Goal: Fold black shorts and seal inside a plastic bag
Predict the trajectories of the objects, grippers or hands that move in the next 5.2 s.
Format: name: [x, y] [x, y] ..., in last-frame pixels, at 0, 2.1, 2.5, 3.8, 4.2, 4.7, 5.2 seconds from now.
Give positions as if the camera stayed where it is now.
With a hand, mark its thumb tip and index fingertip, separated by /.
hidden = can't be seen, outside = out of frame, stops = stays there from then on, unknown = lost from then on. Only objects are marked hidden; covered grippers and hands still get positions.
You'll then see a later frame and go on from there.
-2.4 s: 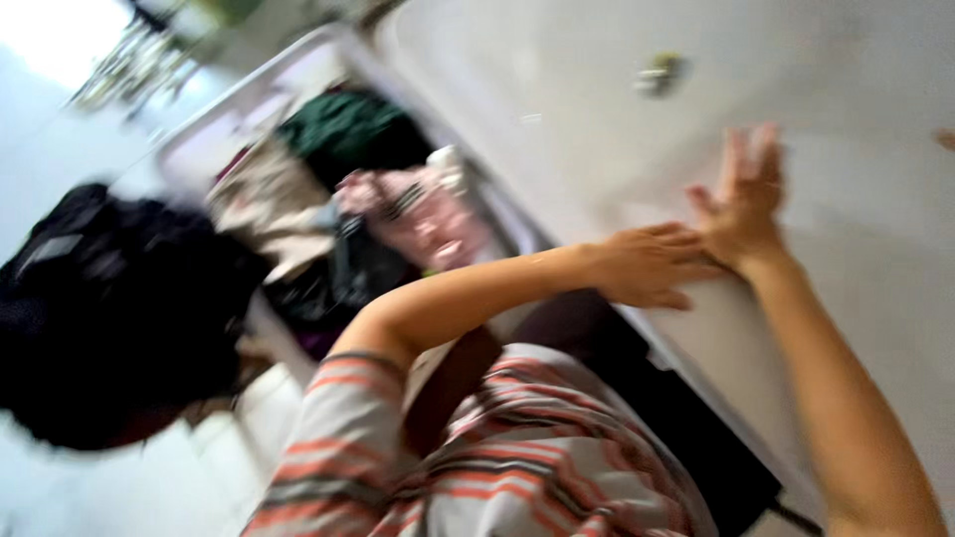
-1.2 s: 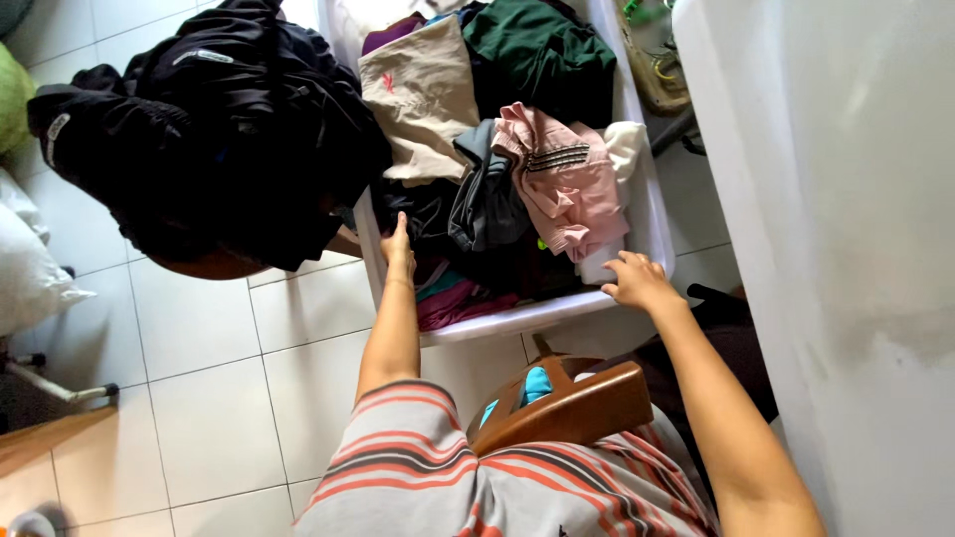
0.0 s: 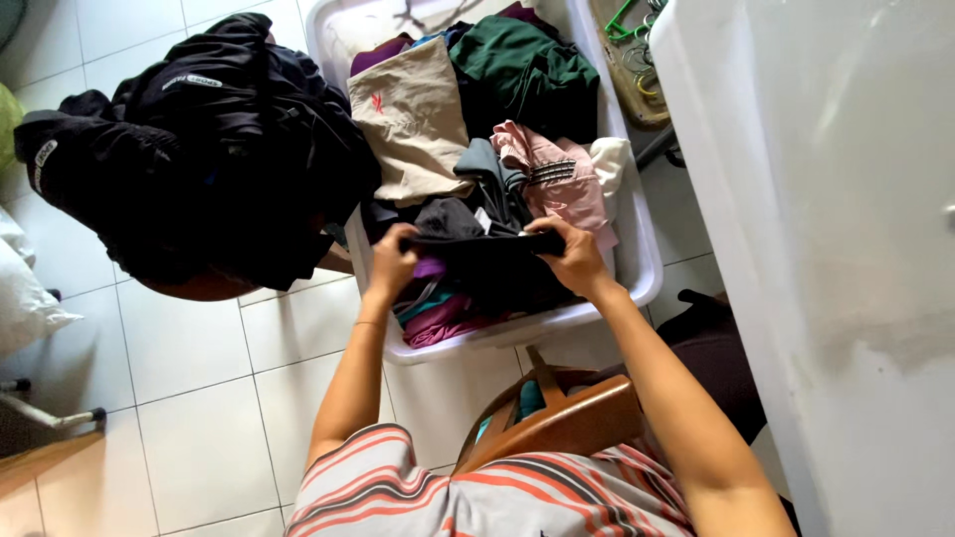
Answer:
black shorts: [477, 257] outside outside outside outside outside outside
left hand: [412, 239]/[416, 225] outside [884, 317]/[870, 270] outside outside [911, 206]/[939, 183] outside
right hand: [534, 255]/[527, 231] outside outside outside outside outside outside

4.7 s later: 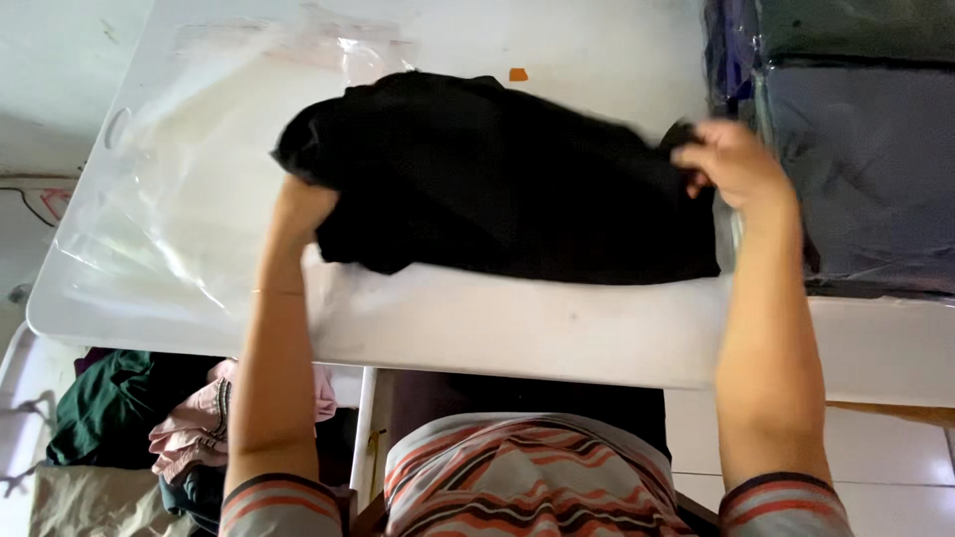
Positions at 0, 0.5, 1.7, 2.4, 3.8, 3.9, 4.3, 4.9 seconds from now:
black shorts: [500, 182] [510, 185] [505, 167] [508, 153] [500, 164] stops
left hand: [336, 186]/[324, 166] [332, 109]/[322, 93] [335, 95]/[329, 69] [339, 144]/[335, 143] [335, 147]/[321, 164] [342, 154]/[321, 163] [339, 141]/[321, 161] [344, 169]/[319, 184]
right hand: [670, 171]/[668, 163] [651, 144]/[663, 143] [670, 100]/[689, 64] [688, 222]/[728, 179] [587, 182]/[585, 151] [549, 187]/[555, 145] [603, 142]/[639, 112] [607, 115]/[647, 91]

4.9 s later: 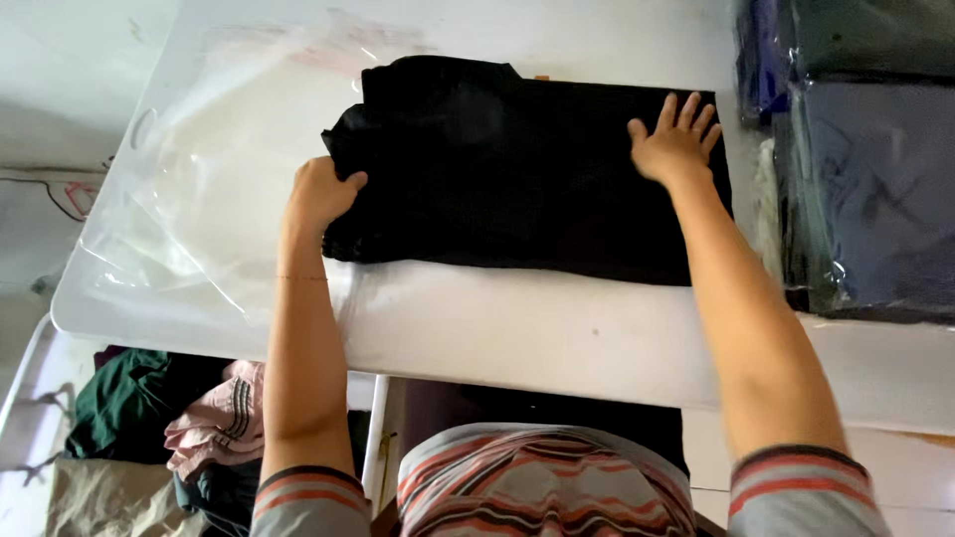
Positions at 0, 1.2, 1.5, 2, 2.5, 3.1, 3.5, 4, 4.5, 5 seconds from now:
black shorts: [522, 175] [542, 178] [546, 179] [539, 174] [531, 171] [535, 168] [532, 174] [528, 176] [521, 179] [530, 174]
left hand: [361, 177]/[335, 192] [405, 108]/[380, 95] [397, 97]/[367, 100] [386, 105]/[326, 72] [371, 154]/[334, 170] [359, 134]/[343, 151] [380, 150]/[355, 173] [356, 136]/[337, 154] [366, 121]/[371, 102] [373, 136]/[364, 106]
right hand: [628, 127]/[670, 103] [683, 146]/[694, 152] [684, 134]/[687, 129] [738, 94]/[736, 101] [672, 241]/[678, 223] [787, 134]/[788, 119] [698, 218]/[712, 214] [696, 159]/[705, 152] [705, 97]/[706, 98] [499, 132]/[510, 106]

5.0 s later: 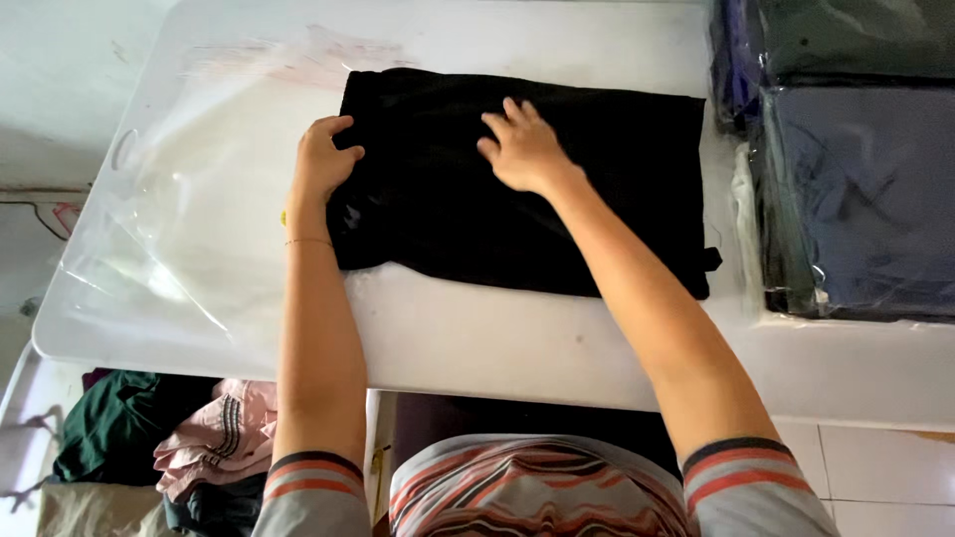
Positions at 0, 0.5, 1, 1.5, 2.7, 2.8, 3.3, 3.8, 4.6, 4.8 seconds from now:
small yellow and blue tape roll: [285, 218] hidden hidden hidden [244, 184] [230, 189] [222, 195] stops
left hand: [361, 149]/[352, 120] [366, 165]/[348, 132] [336, 222]/[320, 163] [335, 226]/[355, 148] [246, 193]/[244, 170] [235, 199]/[229, 176] [314, 234]/[301, 166] [274, 220]/[288, 199] [325, 190]/[328, 139] [451, 135]/[444, 111]
right hand: [486, 143]/[496, 116] [651, 135]/[678, 109] [643, 207]/[676, 166] [629, 304]/[625, 251] [633, 296]/[623, 251] [633, 296]/[623, 252] [634, 296]/[623, 251] [650, 283]/[635, 267] [620, 267]/[603, 252] [540, 184]/[544, 143]

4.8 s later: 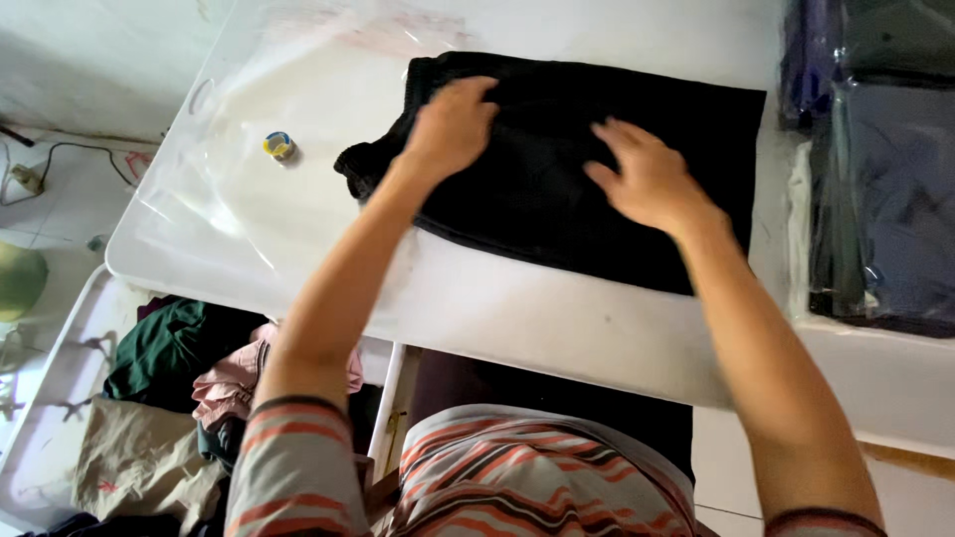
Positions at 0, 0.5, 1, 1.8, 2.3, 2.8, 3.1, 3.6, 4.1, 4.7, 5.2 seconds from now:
black shorts: [564, 172] [564, 172] [564, 172] [564, 172] [564, 172] [564, 172] [560, 167] [558, 163] [562, 175] [613, 51] [581, 122]
left hand: [499, 109]/[495, 85] [491, 94]/[465, 73] [496, 97]/[469, 62] [474, 235]/[440, 151] [451, 242]/[461, 213] [517, 244]/[517, 255] [530, 221]/[526, 242] [526, 224]/[518, 239] [415, 162]/[409, 197] outside [458, 143]/[439, 159]
right hand: [582, 165]/[590, 124] [643, 149]/[671, 123] [643, 149]/[672, 122] [625, 245]/[673, 165] [703, 311]/[699, 286] [593, 89]/[601, 69] [564, 104]/[576, 74] [556, 89]/[572, 65] outside unknown

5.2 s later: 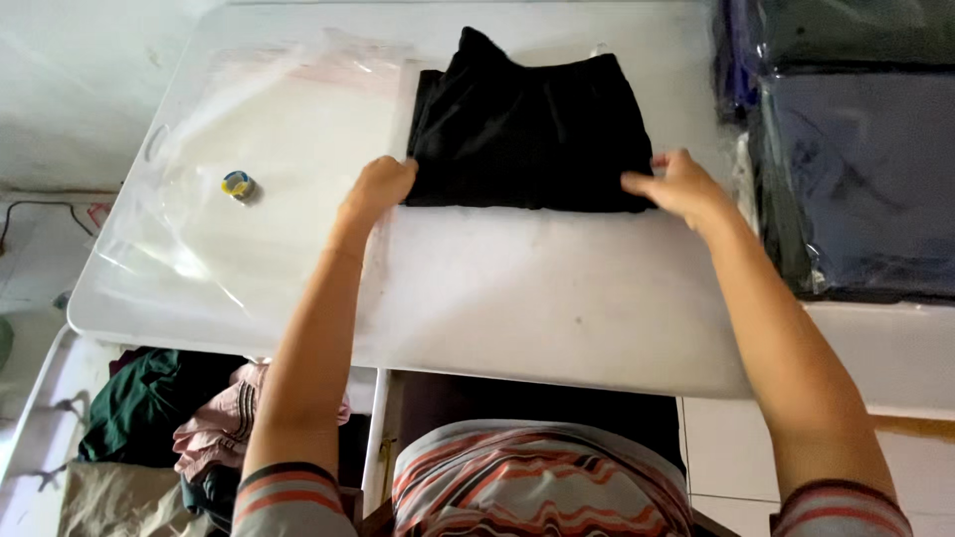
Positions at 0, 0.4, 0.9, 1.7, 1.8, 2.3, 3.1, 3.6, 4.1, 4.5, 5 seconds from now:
black shorts: [530, 134] [533, 145] [533, 146] [528, 155] stops
left hand: [416, 165]/[399, 182] [410, 149]/[406, 159] [427, 162]/[395, 153] [500, 175]/[482, 137] [500, 182]/[476, 149] [475, 146]/[447, 126] [434, 139]/[411, 137] [511, 172]/[482, 131] [485, 117]/[478, 98] [315, 151]/[281, 138] [311, 175]/[274, 156]
right hand: [618, 168]/[658, 163] [637, 167]/[664, 145] [647, 161]/[670, 141] [570, 172]/[577, 140] [563, 185]/[572, 151] [530, 158]/[551, 122] [618, 125]/[643, 124] [562, 144]/[577, 111] [550, 159]/[570, 126] [468, 120]/[465, 104] [343, 194]/[339, 185]

